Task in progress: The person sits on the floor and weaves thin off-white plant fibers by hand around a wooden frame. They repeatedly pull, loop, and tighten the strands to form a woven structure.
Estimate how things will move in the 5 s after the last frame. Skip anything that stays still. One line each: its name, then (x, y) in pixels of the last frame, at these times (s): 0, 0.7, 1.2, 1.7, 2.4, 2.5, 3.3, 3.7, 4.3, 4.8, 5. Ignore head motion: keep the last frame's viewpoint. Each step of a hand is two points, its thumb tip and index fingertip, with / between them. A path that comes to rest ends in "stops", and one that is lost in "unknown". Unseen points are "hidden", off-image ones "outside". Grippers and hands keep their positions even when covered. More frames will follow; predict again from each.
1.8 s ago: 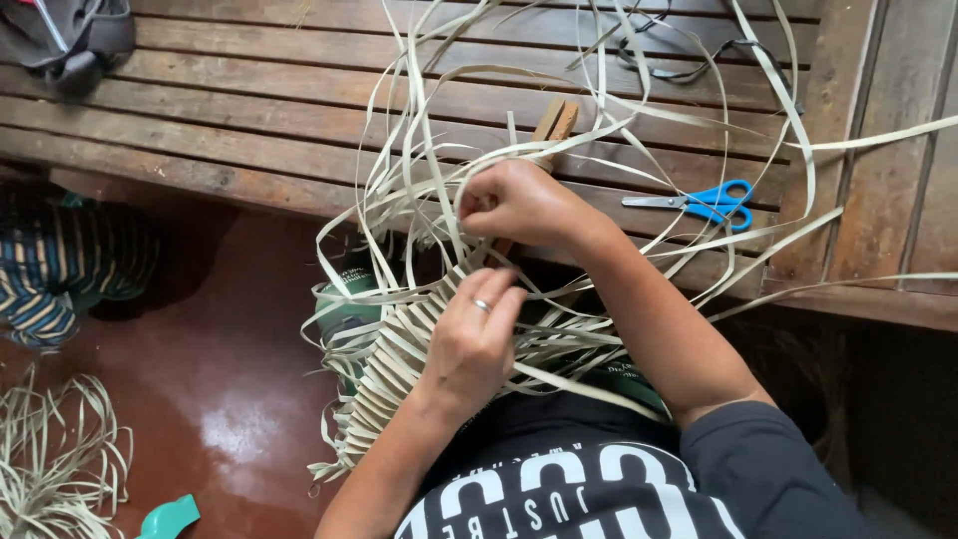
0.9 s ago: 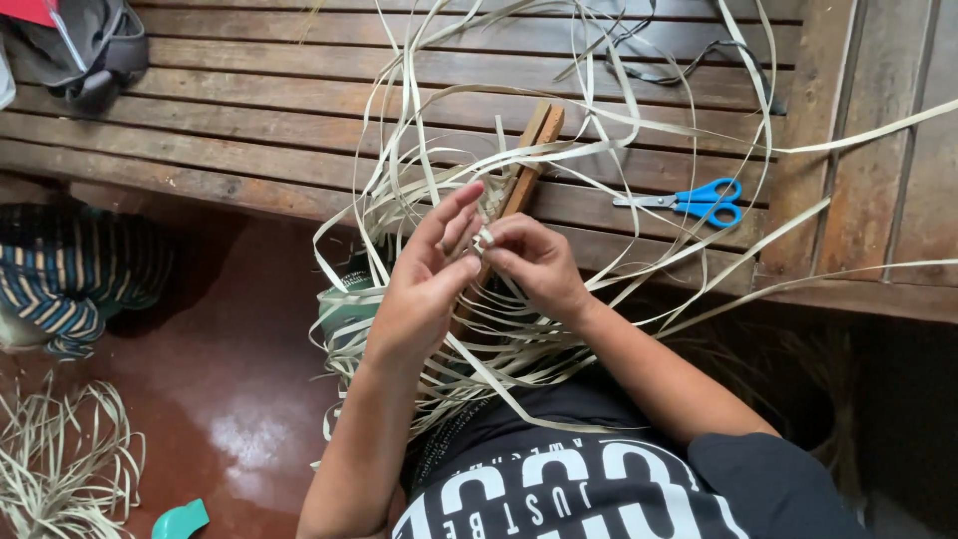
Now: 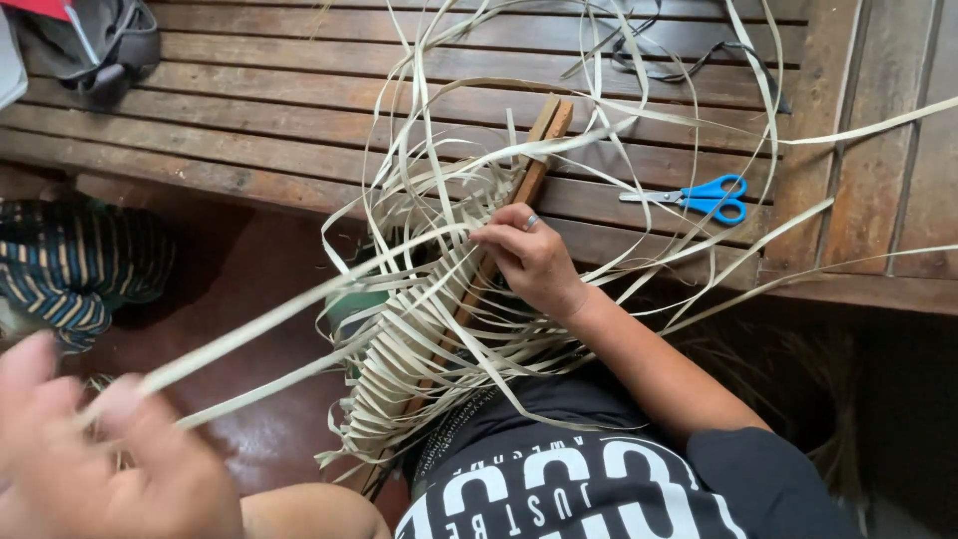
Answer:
off-white fiber weaving on wooden frame: (446, 292) (443, 277) (437, 276) (439, 293) (452, 278) (458, 274) (459, 285) (459, 293) (463, 294) (466, 296) (471, 294)
left hand: (149, 354)/(105, 317) (478, 249)/(477, 244) (472, 256)/(469, 259) (245, 258)/(244, 264) (431, 251)/(425, 256) (446, 258)/(436, 265) (463, 282)/(468, 289) (462, 279)/(466, 284) (462, 278)/(475, 272) (470, 265)/(463, 274) (483, 271)/(469, 281)
right hand: (485, 246)/(475, 238) (470, 184)/(476, 191) (487, 246)/(478, 243) (484, 252)/(479, 245) (509, 238)/(509, 262) (503, 255)/(493, 281) (474, 259)/(472, 252) (488, 281)/(500, 282) (476, 305)/(490, 307) (483, 312)/(489, 314) (487, 255)/(487, 266)

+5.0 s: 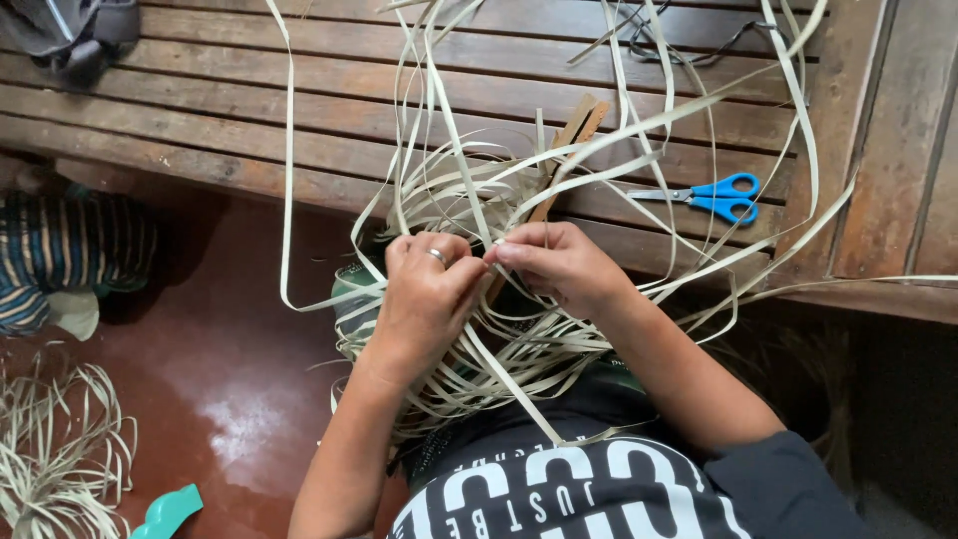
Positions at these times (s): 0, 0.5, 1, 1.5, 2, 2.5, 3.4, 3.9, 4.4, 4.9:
off-white fiber weaving on wooden frame: (476, 292) (478, 289) (482, 291) (478, 290) (484, 280) (484, 284) (487, 280) (490, 277) (494, 274) (500, 273)
left hand: (489, 269)/(473, 278) (479, 263)/(478, 261) (489, 262)/(483, 263) (486, 255)/(474, 260) (489, 250)/(489, 254) (493, 250)/(490, 252) (497, 243)/(487, 250) (496, 246)/(487, 249) (498, 240)/(492, 243) (510, 248)/(493, 257)
right hand: (494, 252)/(493, 263) (479, 233)/(481, 227) (494, 287)/(498, 273) (494, 268)/(495, 270) (498, 246)/(499, 233) (505, 283)/(519, 272) (544, 234)/(556, 219) (520, 209)/(537, 221) (520, 250)/(535, 247) (535, 231)/(551, 208)

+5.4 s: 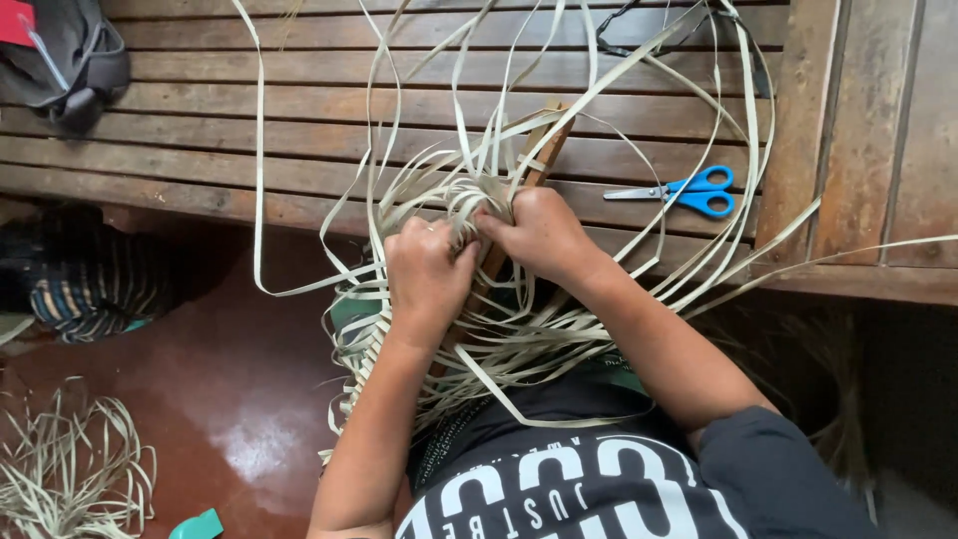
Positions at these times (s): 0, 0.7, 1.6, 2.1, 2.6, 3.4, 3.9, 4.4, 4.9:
off-white fiber weaving on wooden frame: (476, 273) (480, 270) (477, 272) (452, 275) (447, 283) (431, 302) (448, 290) (428, 290) (431, 290)
left hand: (480, 251)/(456, 253) (490, 247)/(469, 254) (489, 229)/(472, 254) (391, 114)/(401, 122) (406, 261)/(435, 245) (377, 296)/(383, 284) (422, 273)/(441, 252) (491, 297)/(503, 307) (458, 293)/(487, 287)
right hand: (477, 213)/(501, 230) (498, 208)/(502, 216) (549, 364)/(582, 360) (590, 319)/(583, 323) (667, 115)/(716, 53) (466, 251)/(458, 231) (477, 216)/(474, 222) (465, 230)/(470, 237) (474, 248)/(481, 244)

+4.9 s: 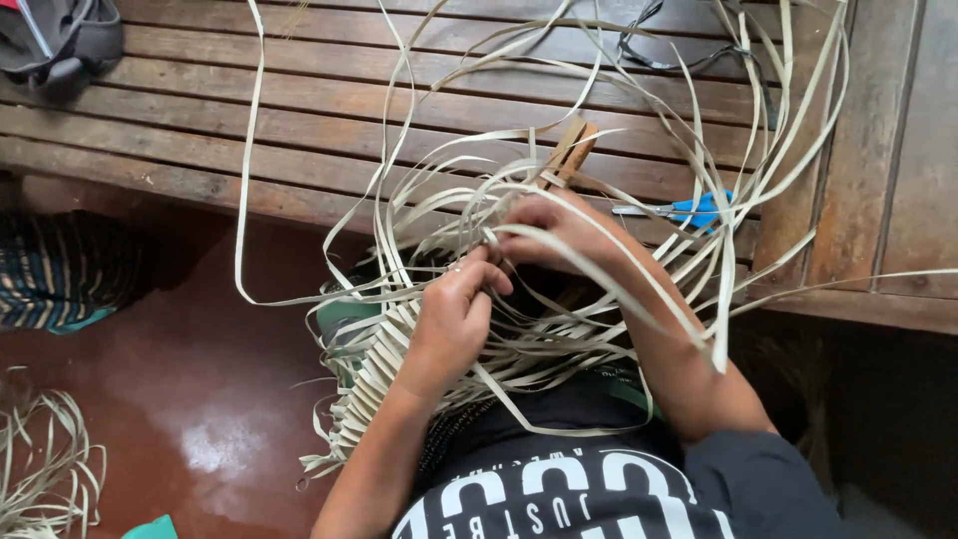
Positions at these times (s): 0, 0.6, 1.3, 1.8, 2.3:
off-white fiber weaving on wooden frame: (449, 292) (456, 302) (431, 307) (443, 304) (456, 287)
left hand: (477, 297)/(506, 292) (200, 422)/(176, 370) (473, 268)/(478, 277) (279, 271)/(282, 269) (443, 265)/(437, 275)
right hand: (495, 253)/(500, 250) (496, 261)/(486, 255) (493, 257)/(485, 249) (490, 253)/(484, 252) (516, 238)/(511, 247)

